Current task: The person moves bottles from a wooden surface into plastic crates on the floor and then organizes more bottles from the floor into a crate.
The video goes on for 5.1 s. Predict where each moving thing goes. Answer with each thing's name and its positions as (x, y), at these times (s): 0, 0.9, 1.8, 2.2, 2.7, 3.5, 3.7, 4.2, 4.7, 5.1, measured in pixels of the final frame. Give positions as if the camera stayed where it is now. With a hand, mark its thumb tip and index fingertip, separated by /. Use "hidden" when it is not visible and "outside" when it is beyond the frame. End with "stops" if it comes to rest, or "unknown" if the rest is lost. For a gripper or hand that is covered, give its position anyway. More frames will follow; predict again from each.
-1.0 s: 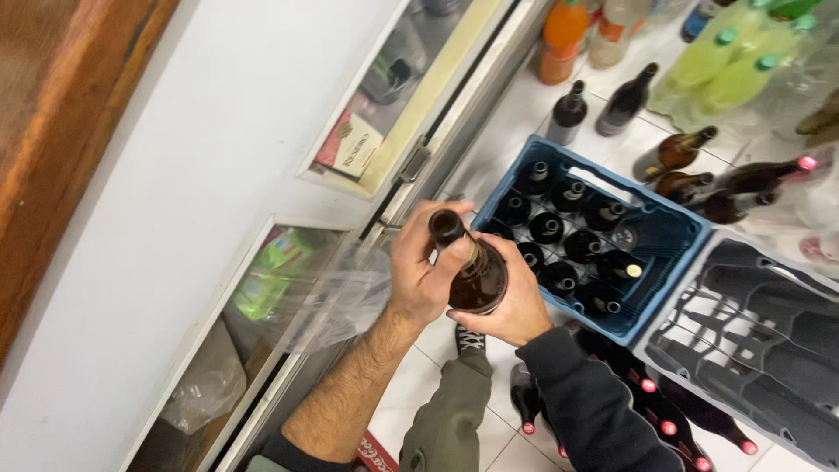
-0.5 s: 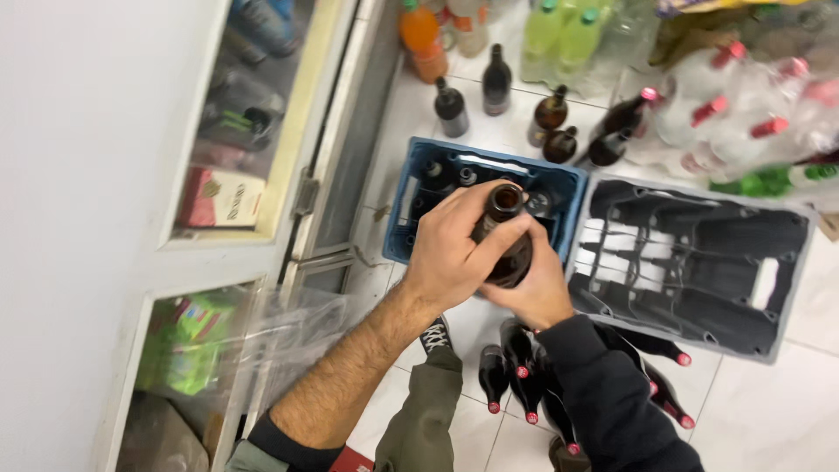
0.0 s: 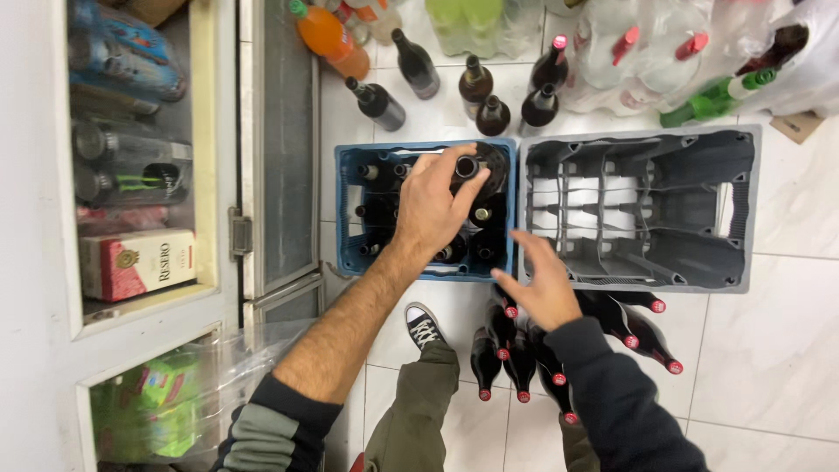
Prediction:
dark beer bottle with red cap and red label: hidden (549, 294) (549, 294) (551, 290) (577, 319) (695, 366) (681, 343) (676, 320) (586, 271) (554, 258)
left hand: (486, 171)/(472, 149) (484, 181)/(481, 169) (540, 306)/(551, 292) (533, 296)/(540, 290) (551, 322)/(545, 318) (725, 268)/(692, 255) (728, 250)/(669, 232) (661, 282)/(621, 256) (582, 262)/(562, 244) (551, 263)/(536, 249)
right hand: (493, 273)/(510, 229) (515, 342)/(513, 321) (552, 372)/(549, 352) (570, 372)/(567, 353) (570, 355)/(576, 314) (601, 368)/(618, 287) (602, 354)/(618, 279) (598, 324)/(620, 252) (594, 371)/(597, 333) (592, 378)/(592, 344)

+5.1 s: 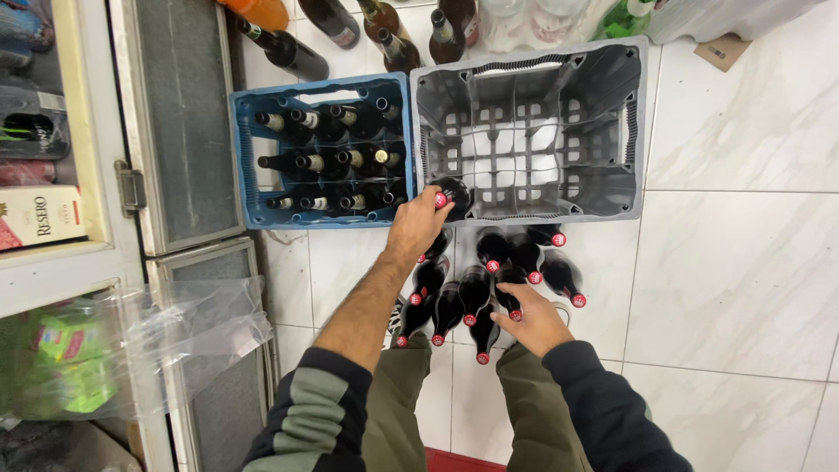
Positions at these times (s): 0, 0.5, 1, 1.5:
left hand: (452, 207)/(438, 193) (450, 213)/(443, 206) (448, 212)/(448, 198) (432, 217)/(416, 213)
right hand: (495, 320)/(498, 287) (505, 328)/(505, 298) (514, 329)/(514, 301) (627, 188)/(653, 164)

